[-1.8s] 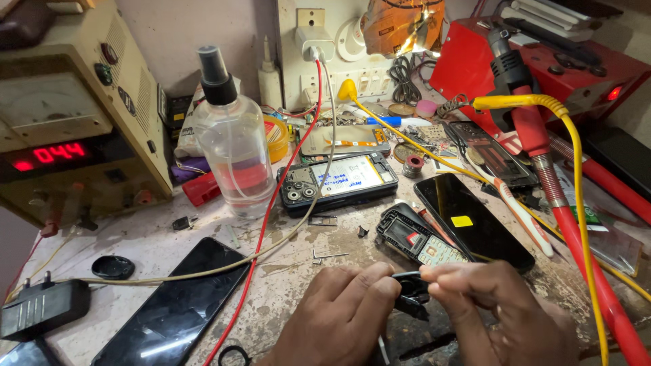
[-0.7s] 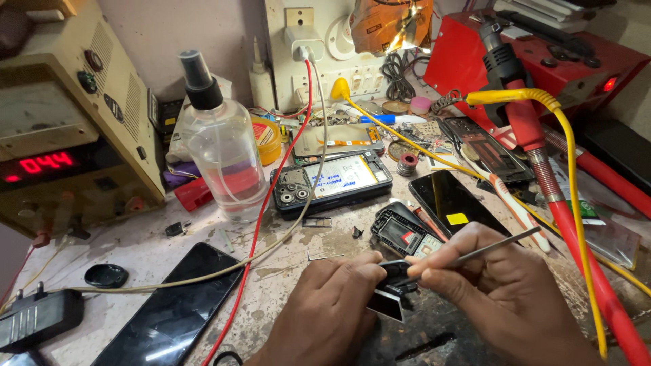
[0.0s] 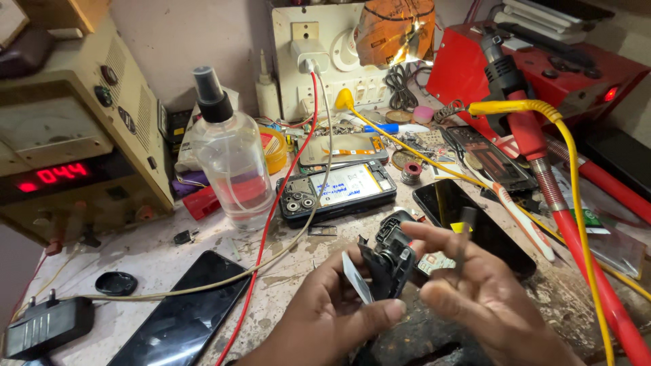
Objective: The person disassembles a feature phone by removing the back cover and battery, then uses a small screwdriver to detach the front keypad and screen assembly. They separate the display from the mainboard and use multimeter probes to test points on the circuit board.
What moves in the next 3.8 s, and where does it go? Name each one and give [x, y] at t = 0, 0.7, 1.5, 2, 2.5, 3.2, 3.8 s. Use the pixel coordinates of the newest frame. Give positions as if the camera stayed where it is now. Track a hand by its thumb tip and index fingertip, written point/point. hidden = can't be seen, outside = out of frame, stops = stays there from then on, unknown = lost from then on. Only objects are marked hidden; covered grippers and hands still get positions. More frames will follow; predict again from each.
green phone circuit board: [373, 280] [354, 283] [342, 283] [376, 313] [369, 323] [369, 330] [372, 325]
black plastic phone rear housing: [401, 270] [412, 281] [497, 242] stops
flat metal tweezers: [462, 249] [482, 225] hidden hidden hidden [418, 316] [418, 316]
left hand: [396, 312]/[389, 264] [342, 252]/[376, 238] [317, 241]/[350, 220] [358, 280]/[359, 258] [351, 344]/[362, 267] [330, 349]/[341, 300] [320, 290]/[320, 266]
right hand: [428, 286]/[418, 238] [451, 244]/[422, 234] [383, 330]/[401, 268] [398, 337]/[398, 280] [426, 326]/[433, 266] [434, 332]/[444, 320] outside

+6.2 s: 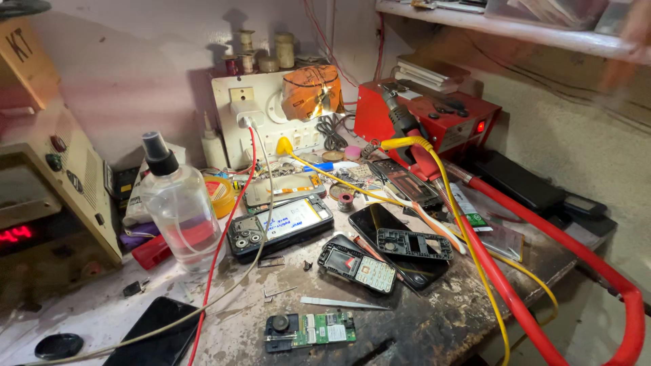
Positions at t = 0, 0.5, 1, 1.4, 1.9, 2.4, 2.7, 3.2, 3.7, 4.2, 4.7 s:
green phone circuit board: [313, 329] [313, 329] [313, 329] [313, 329] [313, 329] [313, 329] [313, 329] [329, 329] stops
red test probe with yellow wire: hidden [299, 261] [300, 275] [296, 334] [304, 302] [289, 327] [303, 358] outside outside outside outside
orange test probe with indicator light: hidden hidden [315, 257] [374, 292] [451, 338] [473, 345] [460, 341] [428, 356] [443, 345] [473, 362] [465, 350]
left hand: [37, 251]/[20, 235] [343, 263]/[335, 214] [344, 263]/[316, 232] outside/[388, 358] [254, 269]/[317, 267] [314, 329]/[306, 322] [310, 331]/[306, 320] [297, 339]/[299, 326] [306, 342]/[309, 330] [304, 342]/[307, 334] [303, 347]/[307, 335]
right hand: outside/[492, 27] [469, 233]/[406, 235] outside/[369, 353] [402, 361]/[388, 330] [408, 306]/[385, 294] [418, 308]/[393, 307] [407, 319]/[395, 304] [363, 356]/[358, 319] [372, 332]/[362, 303] [390, 352]/[387, 329] [385, 350]/[381, 335]

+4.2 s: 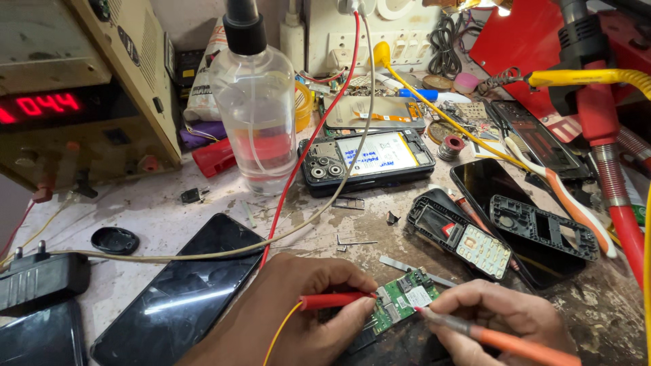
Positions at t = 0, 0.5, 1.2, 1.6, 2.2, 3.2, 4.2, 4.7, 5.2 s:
orange test probe with indicator light: [503, 341] [499, 327] [498, 332] [502, 331] [504, 332] [501, 332] [501, 336] [502, 335] [502, 324]
right hand: [443, 328]/[446, 304] [439, 325]/[438, 309] [452, 337]/[439, 311] [453, 334]/[442, 310] [452, 333]/[441, 313] [450, 330]/[442, 313] [451, 333]/[443, 318] [455, 339]/[446, 320] [445, 331]/[445, 315]

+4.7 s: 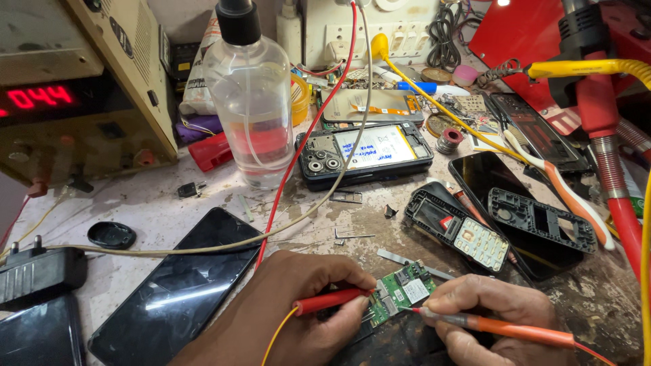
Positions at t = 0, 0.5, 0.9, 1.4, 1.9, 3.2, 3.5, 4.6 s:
green phone circuit board: [398, 294] [398, 294] [398, 294] [398, 294] [398, 294] [379, 271] [374, 271] [382, 270]
red test probe with yellow wire: [332, 300] [332, 299] [332, 299] [332, 299] [330, 299] [320, 254] stops
orange test probe with indicator light: [498, 326] [499, 316] [500, 324] [499, 324] [492, 323] [446, 315] [464, 306] [455, 271]
left hand: [362, 310]/[367, 294] [363, 311]/[369, 294] [362, 311]/[366, 295] [362, 310]/[367, 297] [359, 310]/[361, 296] [355, 255]/[351, 245] [354, 251]/[349, 243] [350, 260]/[351, 249]
right hand: [452, 331]/[443, 312] [442, 323]/[442, 307] [443, 327]/[437, 307] [446, 329]/[438, 308] [442, 326]/[433, 306] [394, 289]/[403, 252] [417, 271]/[406, 251] [407, 259]/[405, 252]

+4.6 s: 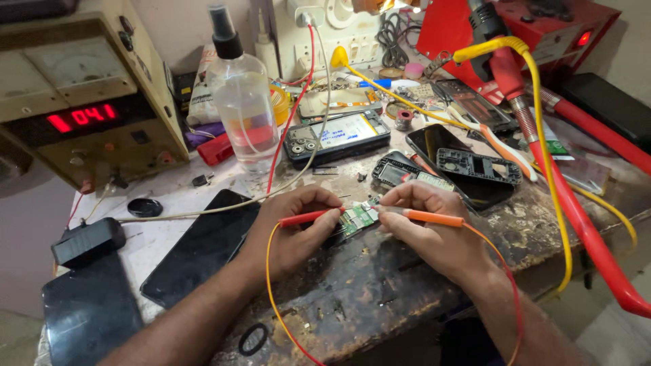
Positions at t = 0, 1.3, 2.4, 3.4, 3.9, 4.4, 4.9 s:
red test probe with yellow wire: [309, 217] [314, 230] stops
orange test probe with indicator light: [424, 216] [429, 220] [432, 217] [452, 222] hidden hidden hidden
left hand: [337, 217]/[338, 210] [336, 230]/[342, 220] [338, 230]/[345, 218] stops
right hand: [385, 213]/[384, 209] [390, 230]/[388, 222] [392, 228]/[394, 219] [411, 209]/[395, 202] [506, 129]/[479, 89] [538, 170]/[488, 128] [572, 171]/[496, 134]

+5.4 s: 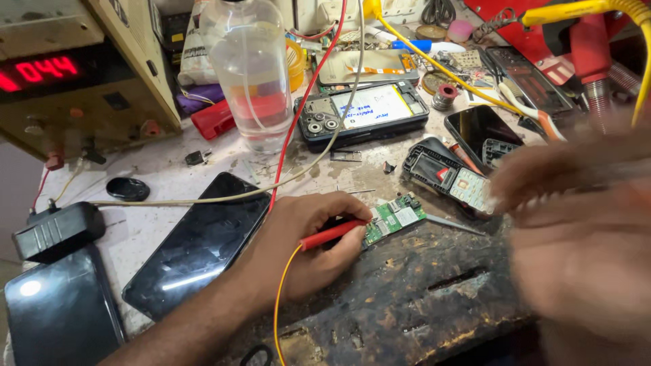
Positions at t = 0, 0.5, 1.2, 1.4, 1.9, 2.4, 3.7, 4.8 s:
left hand: [361, 236]/[366, 219] [361, 236]/[365, 219] [361, 241]/[365, 223] [359, 241]/[365, 224] [358, 247]/[366, 226] stops
right hand: [564, 191]/[496, 160] [416, 240]/[415, 226] [421, 241]/[418, 227] [418, 240]/[417, 228] [418, 241]/[416, 227] [419, 244]/[415, 229] [422, 247]/[418, 230] [422, 253]/[414, 237]

